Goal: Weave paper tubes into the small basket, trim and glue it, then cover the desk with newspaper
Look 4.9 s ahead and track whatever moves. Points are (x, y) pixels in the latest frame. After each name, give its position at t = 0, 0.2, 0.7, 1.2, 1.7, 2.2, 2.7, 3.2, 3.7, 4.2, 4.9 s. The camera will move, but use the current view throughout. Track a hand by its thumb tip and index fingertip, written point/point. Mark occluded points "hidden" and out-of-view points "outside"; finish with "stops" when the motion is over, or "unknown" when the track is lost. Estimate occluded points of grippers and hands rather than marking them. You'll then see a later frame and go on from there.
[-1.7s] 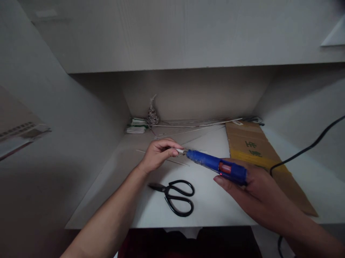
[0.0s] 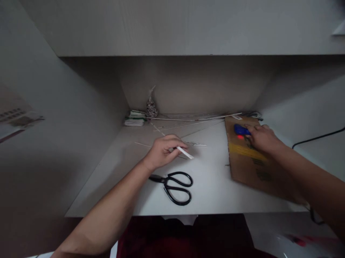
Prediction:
blue hot glue gun: (243, 132) (236, 129) (239, 131) stops
rolled paper tube: (168, 139) (167, 139) (164, 137) (161, 134) (160, 133) (156, 132) (160, 133) (163, 134) (164, 134) (165, 137) (167, 136)
rolled paper tube: hidden hidden hidden (214, 123) (220, 123) (215, 122) (209, 144) (216, 149) (218, 147) (222, 150) (238, 154)
left hand: (183, 149)/(189, 148) (181, 150)/(189, 151) (178, 148)/(187, 147) (180, 145)/(185, 143) (180, 145)/(186, 142) (178, 140)/(180, 139) (181, 144)/(181, 141) (182, 146)/(186, 147) (185, 146)/(182, 148) (186, 147)/(184, 146) (190, 155)/(188, 148)
right hand: (245, 133)/(242, 128) (238, 132)/(240, 127) (183, 156)/(181, 157) (226, 132)/(224, 126) (210, 135)/(198, 131) (189, 129)/(174, 128) (186, 142)/(188, 147) (188, 146)/(187, 146) (193, 150)/(186, 148) (194, 149)/(193, 150) (204, 148)/(200, 149)

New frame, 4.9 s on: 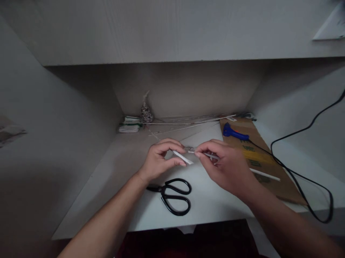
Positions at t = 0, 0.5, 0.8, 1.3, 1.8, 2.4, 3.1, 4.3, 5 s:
rolled paper tube: (162, 143) (167, 148) (168, 148) (168, 149) (168, 150) (166, 150) (165, 151) (160, 149) (161, 149)
rolled paper tube: (234, 164) (253, 181) (258, 181) (258, 181) (255, 182) (253, 182) (248, 185) (254, 184) (240, 180)
left hand: (186, 162)/(184, 155) (185, 157)/(188, 153) (185, 155)/(189, 153) (186, 155)/(190, 154) (188, 158)/(191, 155) (189, 160)/(192, 157) (190, 162)/(193, 158) (190, 162)/(192, 160) (191, 164)/(193, 162)
right hand: (200, 154)/(196, 155) (213, 169)/(208, 169) (210, 167)/(206, 168) (208, 164)/(204, 166) (209, 164)/(205, 165) (207, 164)/(203, 167) (204, 164)/(201, 167) (205, 164)/(203, 163) (204, 165)/(201, 165)

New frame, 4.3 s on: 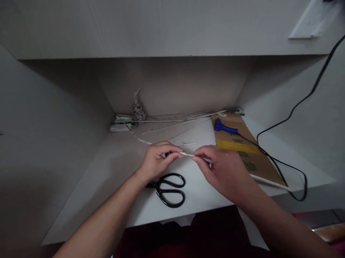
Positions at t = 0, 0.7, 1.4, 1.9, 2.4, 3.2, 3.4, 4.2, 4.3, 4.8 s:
rolled paper tube: (153, 145) (153, 145) (153, 145) (152, 145) (155, 144) (155, 145) (156, 145) (155, 139) (155, 139) (159, 137)
rolled paper tube: (240, 171) (227, 168) (217, 167) (219, 166) (231, 163) (234, 165) (235, 170) (216, 176) stops
right hand: (197, 157)/(194, 156) (196, 158)/(193, 158) (193, 158)/(190, 160) (193, 155)/(191, 156) (194, 158)/(193, 159) (193, 159)/(193, 164) (192, 160)/(190, 159) (190, 162)/(190, 169) (190, 161)/(189, 169) (188, 165)/(195, 174)

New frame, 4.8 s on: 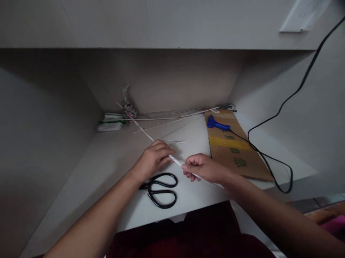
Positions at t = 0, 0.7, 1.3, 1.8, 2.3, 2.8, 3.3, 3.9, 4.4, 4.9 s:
rolled paper tube: (149, 137) (129, 132) (121, 140) (121, 137) (123, 139) (141, 127) stops
rolled paper tube: (205, 178) (216, 144) (206, 110) (195, 115) (189, 113) stops
long rolled paper tube: (167, 118) (167, 118) (167, 118) (167, 118) (170, 117) (168, 115) (153, 126) (169, 106) (170, 117) (170, 117)
cardboard sheet with yellow tape: (234, 146) (234, 146) (234, 146) (234, 146) (234, 146) (234, 146) (234, 146) (234, 146) (234, 146) (260, 149)
left hand: (173, 159)/(176, 153) (152, 139)/(156, 134) (141, 139)/(147, 130) (142, 139)/(143, 126) (147, 142)/(146, 138) (147, 143)/(145, 134) (146, 142)/(144, 129) (148, 140)/(150, 136) (153, 141)/(152, 144) (153, 144)/(153, 145)
right hand: (180, 165)/(187, 173) (169, 142)/(176, 147) (197, 117)/(198, 119) (191, 115)/(190, 115) (183, 118)/(183, 119) (178, 116)/(176, 116) (179, 119)/(176, 116) (185, 101)/(184, 98) (204, 145)/(201, 131) (233, 150)/(233, 137)

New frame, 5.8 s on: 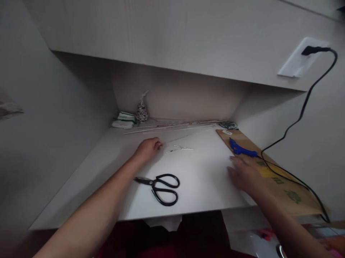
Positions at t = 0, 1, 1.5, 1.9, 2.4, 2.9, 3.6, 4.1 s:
grey cloth with dark trim: (228, 125) (226, 124) (221, 117) (166, 145) (203, 127) (218, 138) stops
small paper tube offcuts: (181, 148) (181, 148) (181, 148) (181, 148) (181, 148) (181, 148) (173, 151) (173, 153)
left hand: (160, 144)/(162, 147) (167, 148)/(165, 153) (169, 147)/(165, 152) (173, 146)/(170, 144) (169, 140)/(166, 139) (161, 135)/(159, 145) (161, 137)/(159, 146) (165, 142)/(164, 144)
right hand: (230, 166)/(228, 158) (224, 122)/(226, 121) (222, 106)/(221, 114) (170, 140)/(171, 138) (206, 121)/(206, 120) (198, 145)/(197, 143) (175, 150)/(173, 146) (176, 153)/(175, 152)

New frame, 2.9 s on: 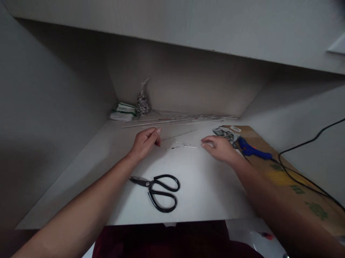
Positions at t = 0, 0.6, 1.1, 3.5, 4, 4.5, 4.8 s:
black scissors: (158, 190) (158, 190) (158, 190) (236, 159) (258, 174) stops
small paper tube offcuts: (182, 145) (175, 148) (175, 150) hidden hidden hidden hidden
folded newspaper: hidden hidden hidden hidden outside (175, 159) (180, 176)
left hand: (161, 131)/(158, 143) (161, 133)/(159, 142) (166, 139)/(165, 141) (116, 214)/(117, 215) unknown
right hand: (204, 143)/(203, 140) (177, 148)/(175, 143) (178, 151)/(177, 149) (238, 162)/(239, 158) (226, 173)/(217, 170) (233, 167)/(228, 163) (222, 157)/(223, 158)

